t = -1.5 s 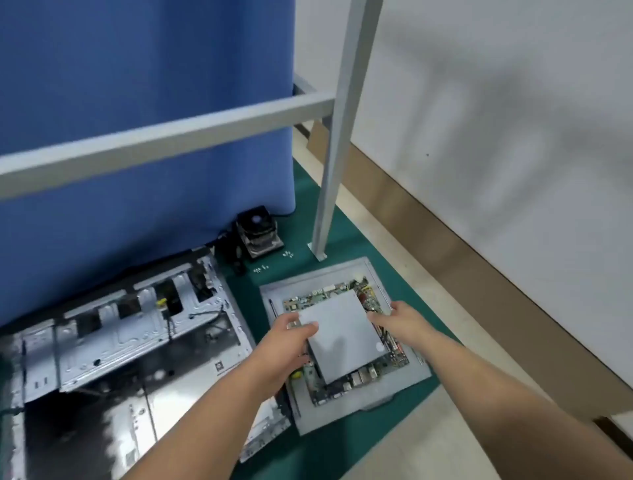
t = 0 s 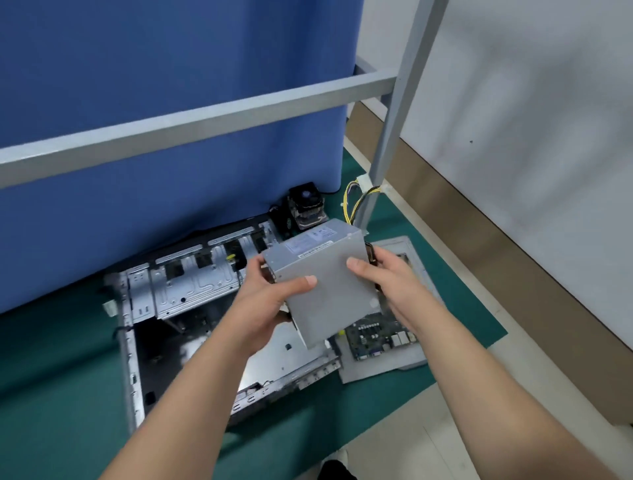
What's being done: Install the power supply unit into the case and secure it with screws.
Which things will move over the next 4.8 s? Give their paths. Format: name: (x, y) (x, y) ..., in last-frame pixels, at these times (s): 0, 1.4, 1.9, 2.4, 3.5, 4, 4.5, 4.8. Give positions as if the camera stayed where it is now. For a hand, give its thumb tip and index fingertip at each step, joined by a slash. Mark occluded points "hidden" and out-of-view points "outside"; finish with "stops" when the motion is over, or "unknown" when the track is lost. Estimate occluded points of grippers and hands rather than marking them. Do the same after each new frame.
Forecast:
gray power supply unit: (322, 282) (223, 349) (218, 355) (216, 352) (168, 368) (156, 374) (163, 371) (168, 369)
left hand: (313, 287)/(280, 257) (228, 386)/(194, 345) (184, 359)/(198, 353) (173, 346)/(186, 344) (128, 335)/(130, 310) (129, 335)/(134, 311) stops
right hand: (343, 259)/(342, 250) (250, 320)/(261, 322) (184, 394)/(245, 329) (192, 394)/(237, 339) (192, 410)/(181, 350) (176, 414)/(165, 357) (155, 365)/(169, 330) (150, 359)/(169, 336)

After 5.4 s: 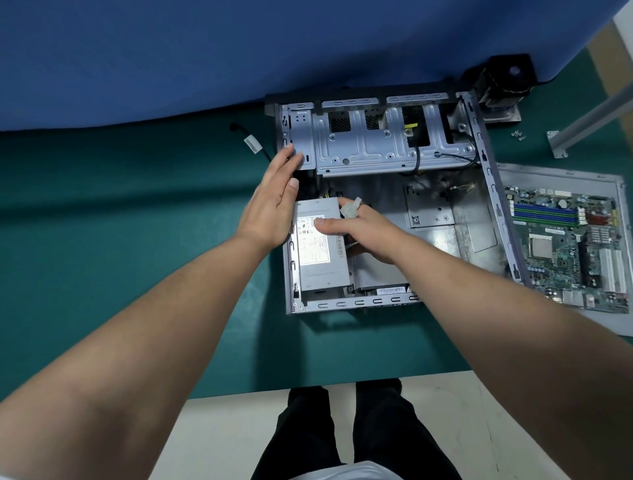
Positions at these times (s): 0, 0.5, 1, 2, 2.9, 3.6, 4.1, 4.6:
gray power supply unit: (320, 244) (322, 247) (322, 258) (326, 269) (328, 274) (329, 264) (321, 284) (328, 276)
open metal computer case: (394, 202) (394, 202) (394, 202) (387, 207) (386, 209) (383, 217) (376, 239) (377, 235)
left hand: (294, 180)/(300, 157) (296, 183)/(298, 157) (294, 181)/(298, 157) (349, 217)/(322, 232) (352, 225)/(345, 211) (347, 186)/(394, 138) (340, 198)/(392, 156) (391, 171)/(399, 147)
right hand: (315, 224)/(316, 213) (309, 222)/(316, 216) (311, 238)/(312, 231) (378, 258)/(398, 285) (371, 263)/(386, 275) (503, 232)/(495, 201) (497, 256)/(492, 221) (483, 221)/(492, 207)

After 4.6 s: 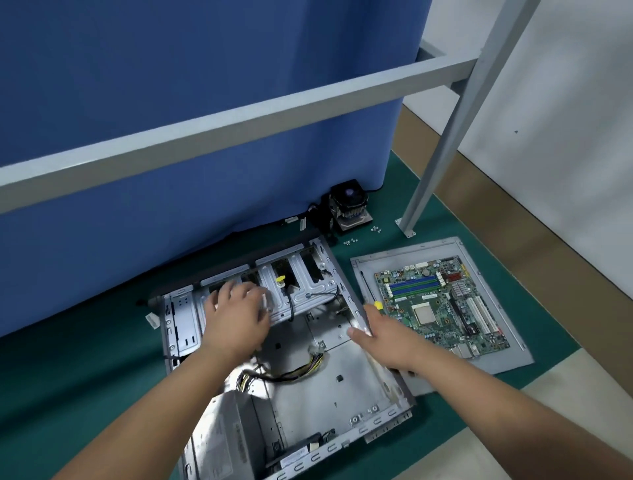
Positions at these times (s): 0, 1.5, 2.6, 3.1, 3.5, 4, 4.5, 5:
yellow and green screwdriver: (379, 306) (379, 306) (379, 306) (377, 306) (380, 306) (357, 325) (330, 352) (312, 377)
small silver screw: hidden hidden (336, 313) (327, 308) (320, 304) (310, 300) (259, 328) (236, 353)
left hand: (267, 307)/(270, 283) (329, 241)/(323, 233) (331, 316)/(333, 317) (323, 334)/(326, 331) (318, 340)/(320, 339) (300, 317)/(301, 310) (265, 330)/(262, 321) (243, 356)/(241, 351)
right hand: (351, 323)/(362, 303) (383, 241)/(379, 240) (356, 303)/(351, 298) (392, 324)/(390, 308) (383, 316)/(388, 324) (362, 339)/(360, 337) (336, 365)/(333, 357) (314, 393)/(313, 383)

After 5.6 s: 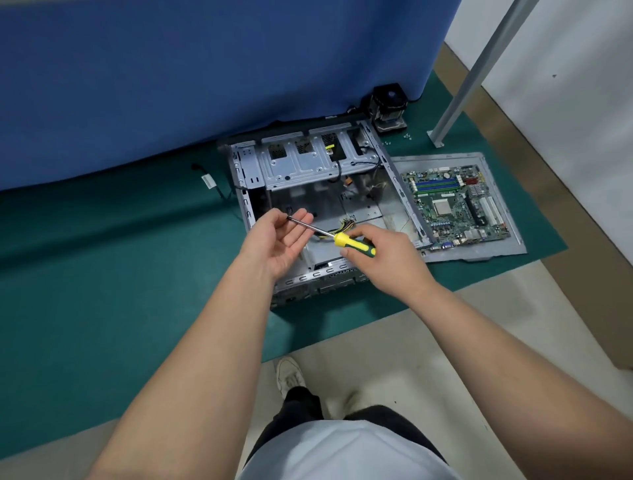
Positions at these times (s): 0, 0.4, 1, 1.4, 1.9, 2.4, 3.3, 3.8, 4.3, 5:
yellow and green screwdriver: (342, 240) (341, 299) (330, 345) (329, 344) (331, 343) stops
small silver screw: (288, 218) (297, 257) (313, 290) (312, 286) (310, 285) (311, 287) stops
left hand: (290, 222)/(294, 218) (300, 258)/(304, 258) (312, 290)/(316, 288) (313, 287)/(316, 287) (320, 304)/(320, 290) (324, 298)/(312, 290) (287, 280)/(294, 244) (292, 280)/(296, 246) (293, 281)/(297, 247) (318, 310)/(324, 298)
right hand: (343, 250)/(347, 242) (341, 307)/(340, 313) (330, 349)/(324, 357) (328, 346)/(322, 353) (330, 339)/(323, 349) (322, 344)/(321, 354) (326, 333)/(322, 349) (320, 341)/(326, 349) (323, 341)/(328, 348) (330, 331)/(317, 350)

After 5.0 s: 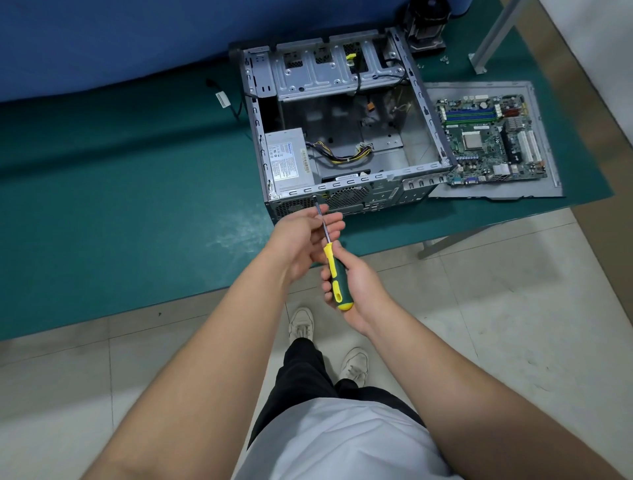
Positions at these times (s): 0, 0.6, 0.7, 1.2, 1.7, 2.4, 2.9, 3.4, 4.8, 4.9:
yellow and green screwdriver: (331, 252) (331, 254) (331, 253) (327, 252) (328, 251) (356, 184) (485, 73) (463, 58) (465, 58) (456, 71)
small silver screw: hidden hidden hidden hidden hidden hidden hidden hidden (440, 60) (427, 74)
left hand: (320, 223)/(327, 213) (325, 224)/(322, 211) (322, 228)/(322, 211) (324, 219)/(314, 206) (320, 223)/(313, 207) (344, 142)/(343, 130) (410, 72)/(413, 58) (413, 54)/(411, 37) (434, 58)/(441, 54) (425, 70)/(431, 64)
right hand: (329, 242)/(314, 259) (338, 255)/(322, 269) (339, 249)/(322, 264) (328, 256)/(320, 267) (327, 248)/(321, 260) (344, 178)/(346, 194) (464, 79)/(465, 88) (455, 62)/(455, 67) (433, 73)/(435, 69) (421, 84)/(425, 81)

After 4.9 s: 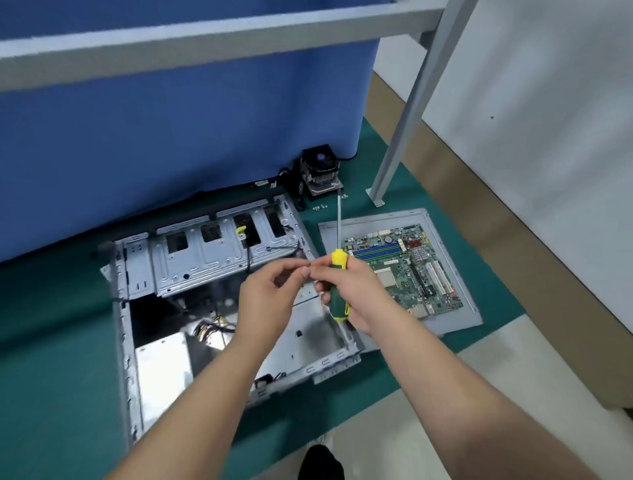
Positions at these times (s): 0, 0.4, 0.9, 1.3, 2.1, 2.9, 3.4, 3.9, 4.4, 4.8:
yellow and green screwdriver: (339, 258) (280, 363) (196, 454) (209, 434) (222, 427) outside outside outside outside outside
small silver screw: (310, 267) (237, 390) (148, 405) (121, 406) (133, 410) (108, 458) (164, 466) (157, 460) outside outside
left hand: (305, 267)/(309, 262) (234, 396)/(237, 388) (151, 403)/(146, 398) (129, 405)/(137, 388) (137, 412)/(151, 396) (107, 456)/(123, 448) (158, 469)/(172, 461) (152, 464)/(164, 459) outside outside
right hand: (307, 274)/(311, 270) (233, 397)/(250, 380) outside/(200, 455) (235, 444)/(233, 434) (250, 432)/(243, 422) outside outside outside outside outside

